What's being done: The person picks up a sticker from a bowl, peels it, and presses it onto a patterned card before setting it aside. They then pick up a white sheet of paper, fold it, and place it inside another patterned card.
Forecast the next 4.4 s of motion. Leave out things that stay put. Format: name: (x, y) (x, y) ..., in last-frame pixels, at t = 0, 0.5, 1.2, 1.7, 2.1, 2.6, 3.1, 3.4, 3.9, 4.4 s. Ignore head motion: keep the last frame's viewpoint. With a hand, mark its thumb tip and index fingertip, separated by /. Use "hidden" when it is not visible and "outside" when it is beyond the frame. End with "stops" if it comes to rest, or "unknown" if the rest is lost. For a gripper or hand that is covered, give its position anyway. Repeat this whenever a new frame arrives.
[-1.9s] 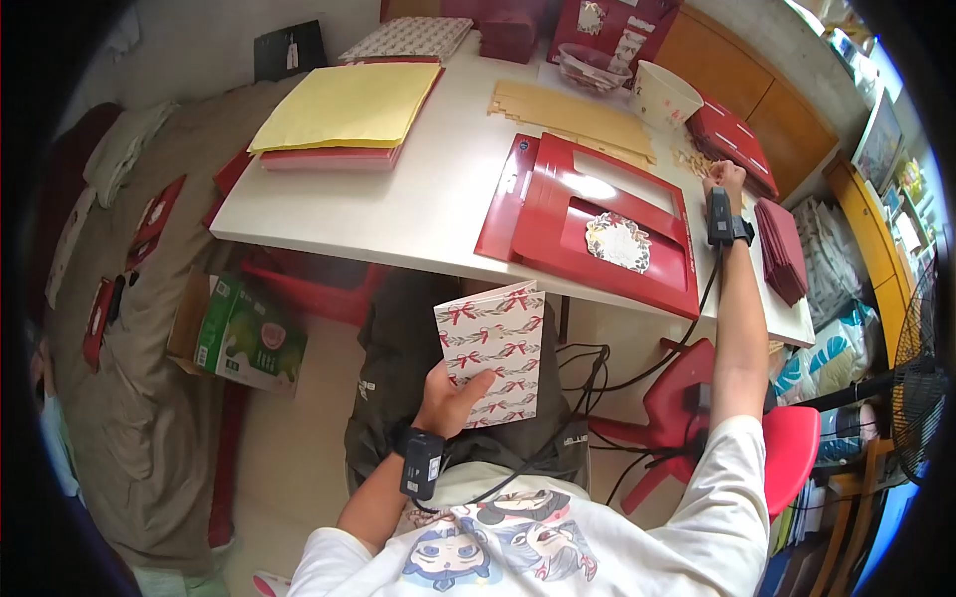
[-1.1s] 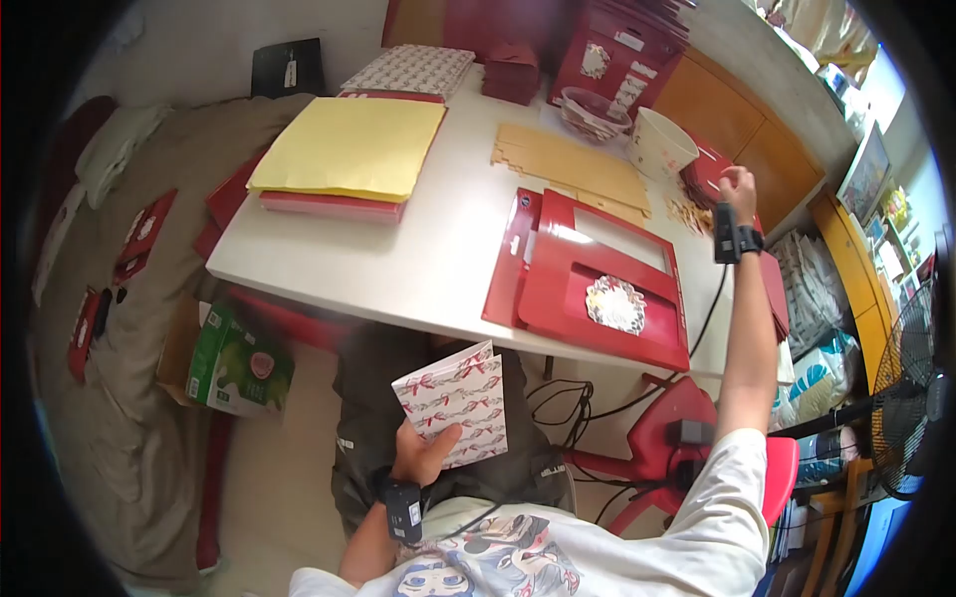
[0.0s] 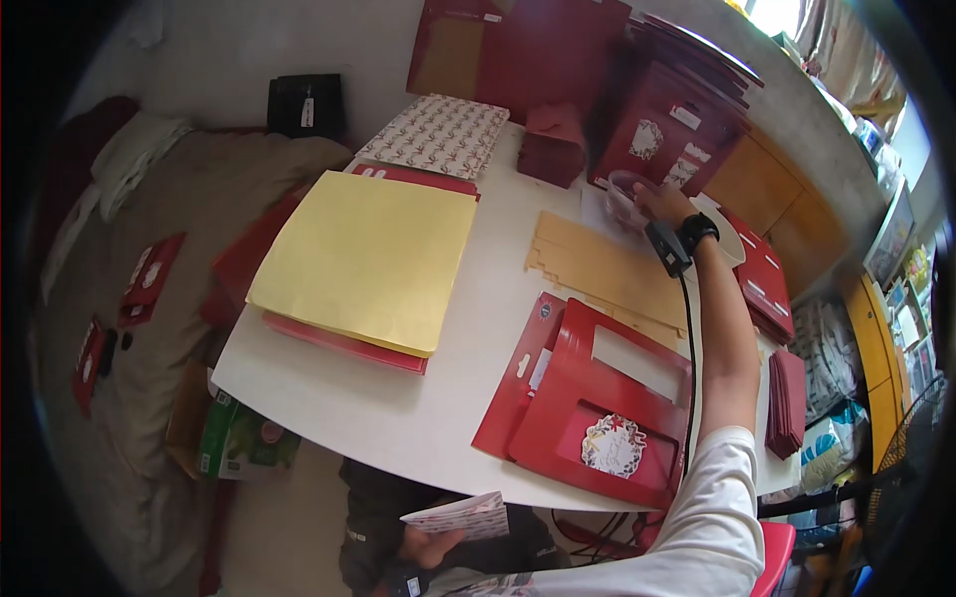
white card with red bow pattern: (465, 516) (462, 515) (461, 510) (459, 539) (446, 524) (450, 538) (450, 537) (463, 539) (523, 557) outside
red Merry Christmas sticker: hidden hidden hidden hidden (734, 576) (690, 562) (672, 574) (652, 589) outside outside
left hand: (455, 533)/(457, 503) (456, 534)/(452, 502) (454, 527)/(451, 497) (457, 559)/(455, 534) (444, 542)/(440, 521) (452, 559)/(449, 537) (450, 556)/(447, 535) (460, 559)/(460, 537) (500, 574)/(521, 571) outside
right hand: (636, 185)/(640, 204) (650, 190)/(651, 186) (694, 191)/(696, 182) (727, 535)/(713, 509) (756, 590)/(713, 571) (696, 570)/(683, 552) (648, 593)/(663, 565) outside/(648, 580) outside outside

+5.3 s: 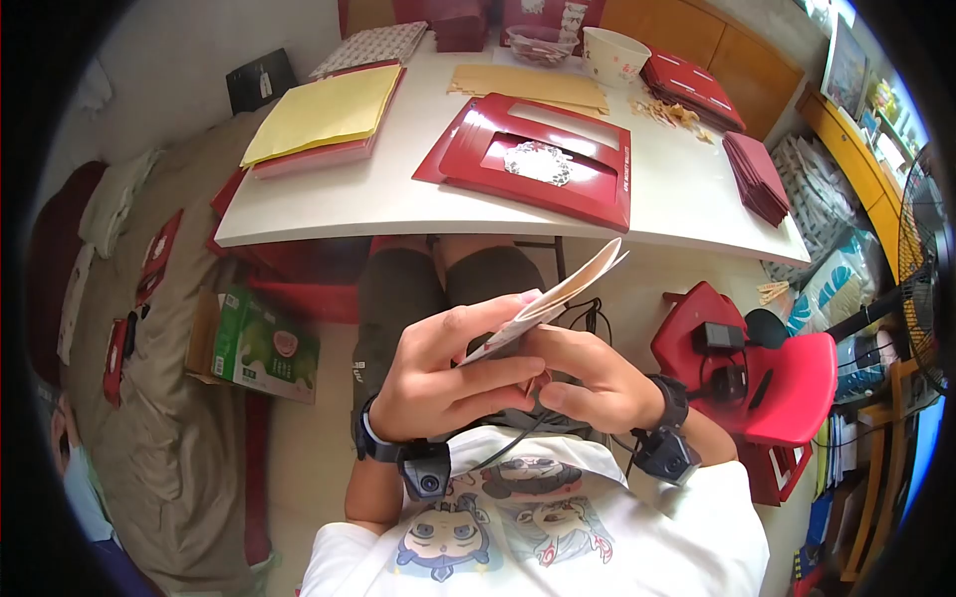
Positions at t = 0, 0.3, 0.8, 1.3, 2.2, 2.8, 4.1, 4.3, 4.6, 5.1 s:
white card with red bow pattern: (545, 304) (547, 309) (559, 317) (567, 340) (579, 352) (582, 356) (583, 362) stops
red Merry Christmas sticker: (532, 388) (538, 397) (538, 409) (546, 426) (556, 436) (557, 440) (558, 440) (559, 438) (560, 434) (559, 428)
left hand: (526, 401)/(536, 365) (536, 400)/(541, 367) (539, 407)/(545, 385) (547, 425)/(554, 405) (553, 437)/(563, 420) (557, 439)/(566, 423) (558, 442)/(568, 423) (559, 442)/(570, 424) (555, 438)/(566, 416) (551, 436)/(563, 415)
right hand: (540, 394)/(523, 376) (539, 404)/(517, 379) (546, 414)/(519, 383) (557, 432)/(528, 399) (571, 442)/(527, 407) (576, 441)/(550, 424) (576, 438)/(553, 426) (574, 439)/(549, 426) (578, 439)/(561, 427) (567, 437)/(543, 425)

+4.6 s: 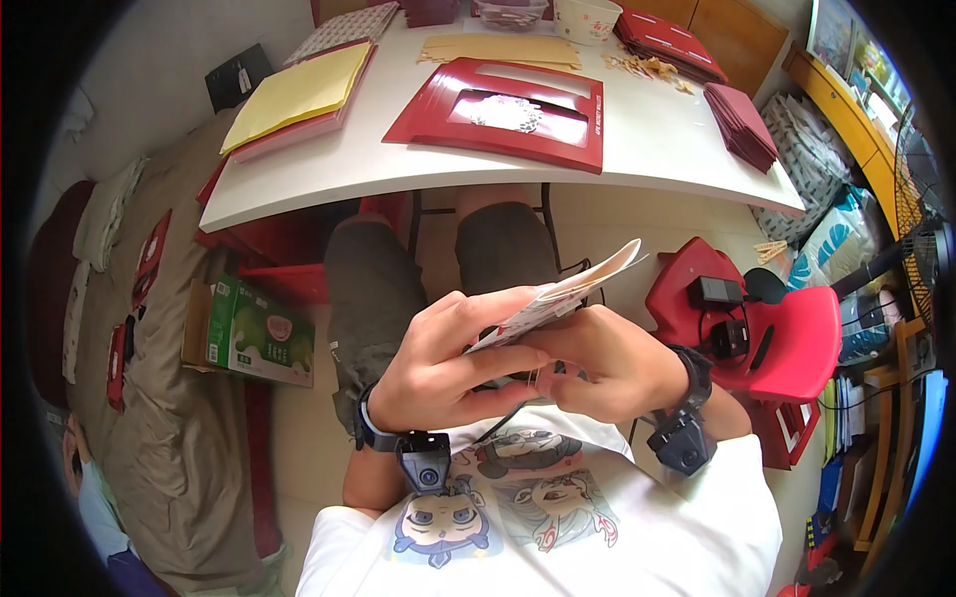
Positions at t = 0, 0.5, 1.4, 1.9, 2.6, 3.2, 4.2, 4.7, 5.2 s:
white card with red bow pattern: (556, 298) (553, 299) (549, 301) (550, 301) (547, 303) (531, 291) (529, 286) (533, 281) (565, 312)
red Merry Christmas sticker: (535, 378) (534, 371) (528, 365) (529, 366) hidden hidden (511, 361) (510, 357) hidden
left hand: (529, 382)/(537, 354) (527, 381)/(534, 354) (523, 375)/(533, 347) (522, 372)/(534, 348) (518, 372)/(527, 354) (498, 360)/(515, 349) (502, 357)/(511, 341) (504, 355)/(514, 338) (510, 355)/(521, 346)
right hand: (554, 383)/(536, 371) (544, 382)/(518, 371) (539, 368)/(508, 364) (542, 371)/(510, 369) (541, 375)/(515, 375) (528, 371)/(518, 362) (527, 366)/(509, 358) (525, 362)/(506, 356) (540, 365)/(512, 351)

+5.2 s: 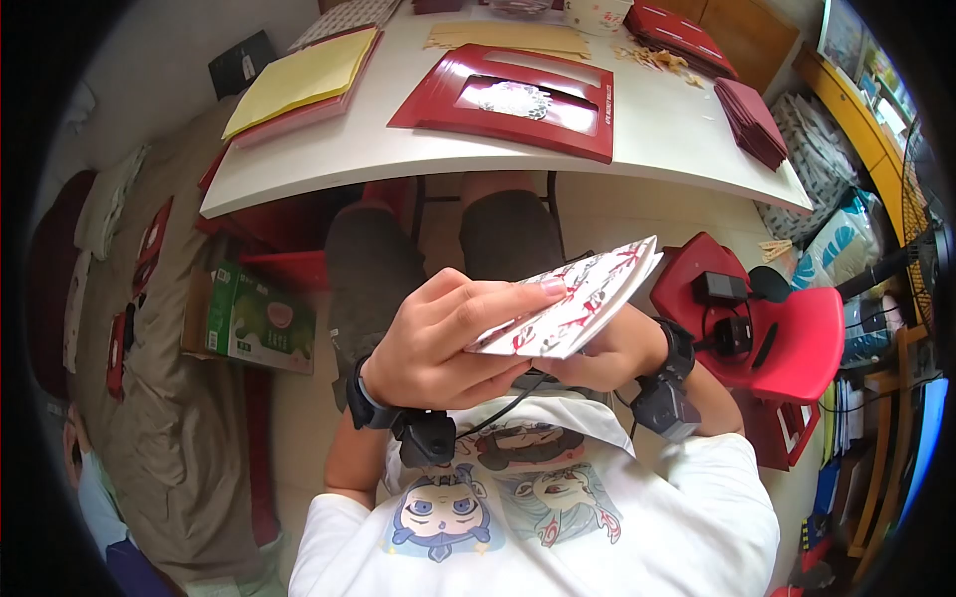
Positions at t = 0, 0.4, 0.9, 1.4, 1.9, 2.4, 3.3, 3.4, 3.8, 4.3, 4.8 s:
white card with red bow pattern: (574, 303) (566, 297) (566, 293) (559, 283) (523, 230) (527, 218) (482, 231) (487, 234) (520, 239) (527, 247) (519, 256)
red Merry Christmas sticker: hidden hidden hidden hidden (527, 291) (532, 293) (511, 271) (521, 258) (528, 279) (548, 293) (541, 247)
red Merry Christmas sticker: hidden hidden hidden hidden (538, 301) (573, 297) (584, 276) (590, 273) (582, 275) (589, 291) (633, 247)
left hand: (516, 347)/(527, 338) (516, 353)/(539, 337) (517, 355)/(541, 339) (516, 349)/(536, 334) (524, 312)/(531, 267) (548, 309)/(531, 266) (479, 273)/(476, 264) (502, 286)/(492, 266) (513, 297)/(514, 283) (514, 306)/(507, 293) (521, 301)/(458, 206)
right hand: (547, 358)/(518, 343) (543, 364)/(534, 351) (544, 359)/(532, 353) (534, 357)/(524, 347) (544, 292)/(516, 283) (557, 284)/(535, 282) (539, 290)/(547, 272) (543, 285)/(550, 268) (544, 292)/(546, 278) (554, 307)/(559, 296) (580, 249)/(588, 255)

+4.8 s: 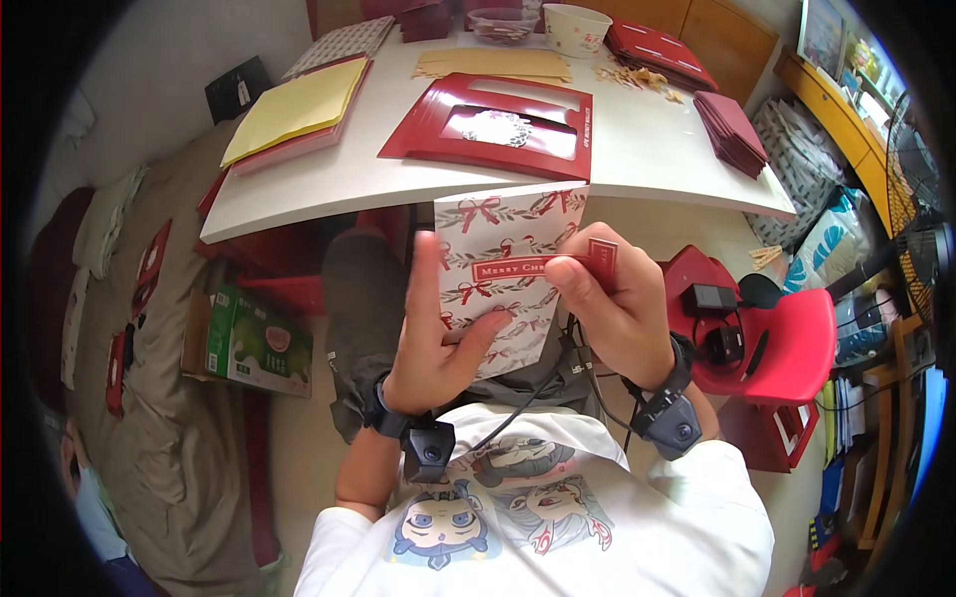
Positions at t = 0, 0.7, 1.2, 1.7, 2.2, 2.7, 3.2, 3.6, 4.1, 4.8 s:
white card with red bow pattern: (502, 278) (498, 279) (492, 285) (523, 302) (573, 280) (654, 123) (646, 131) stops
red Merry Christmas sticker: (518, 269) (504, 269) (495, 275) (524, 298) (571, 242) (686, 104) (669, 118) stops
red Merry Christmas sticker: (602, 264) (588, 275) (575, 278) hidden hidden hidden hidden hidden (506, 294) (509, 332)
left hand: (503, 319)/(439, 234) (496, 320)/(409, 228) (484, 323)/(440, 250) (496, 340)/(479, 275) (492, 334)/(447, 244) (457, 315)/(421, 245) (472, 318)/(473, 286) (479, 318)/(483, 292) (482, 287)/(483, 249) (497, 334)/(511, 315)
right hand: (551, 269)/(561, 274) (536, 269)/(546, 266) (518, 278)/(550, 272) (517, 310)/(540, 255) (626, 256)/(604, 197) (696, 107)/(700, 129) (678, 111)/(713, 142) (690, 109)/(691, 114) (519, 302)/(504, 285) (515, 330)/(496, 324)

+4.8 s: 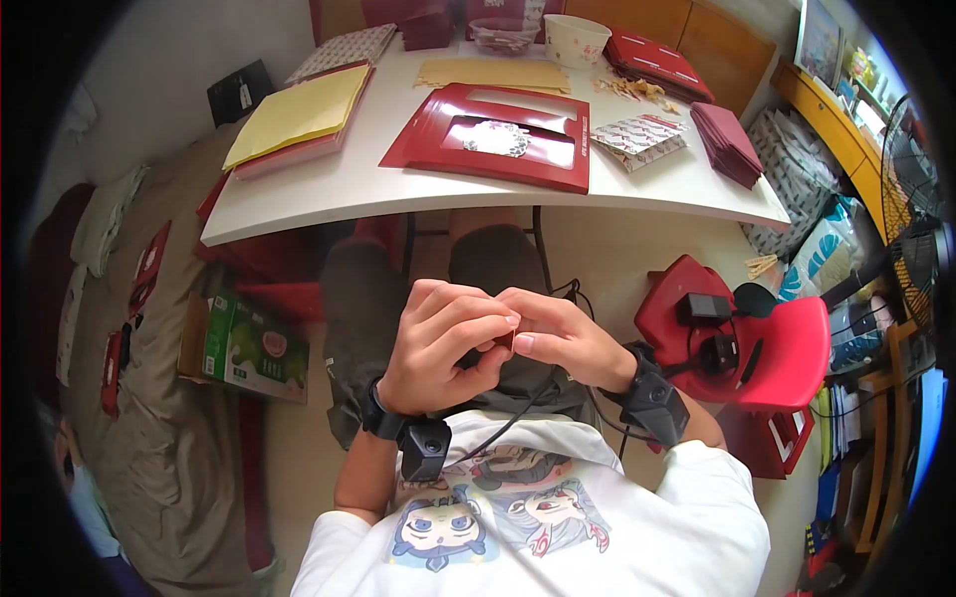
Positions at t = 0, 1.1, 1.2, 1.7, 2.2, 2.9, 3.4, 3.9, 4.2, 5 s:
red Merry Christmas sticker: (508, 339) (513, 364) (512, 366) (514, 367) (512, 363) (515, 374) (514, 377) (508, 381) stops
left hand: (496, 341)/(510, 323) (506, 364)/(517, 352) (507, 363)/(518, 350) (506, 365)/(518, 351) (506, 367)/(510, 357) (508, 373)/(510, 369) (510, 378)/(512, 375) (511, 379)/(511, 375) (506, 382)/(505, 375) (498, 380)/(490, 370)
right hand: (514, 337)/(496, 331) (519, 365)/(506, 360) (518, 365)/(507, 361) (523, 366)/(500, 363) (521, 364)/(502, 366) (521, 374)/(503, 376) (522, 376)/(499, 381) (510, 379)/(492, 378) (512, 382)/(504, 386) (517, 383)/(494, 384)

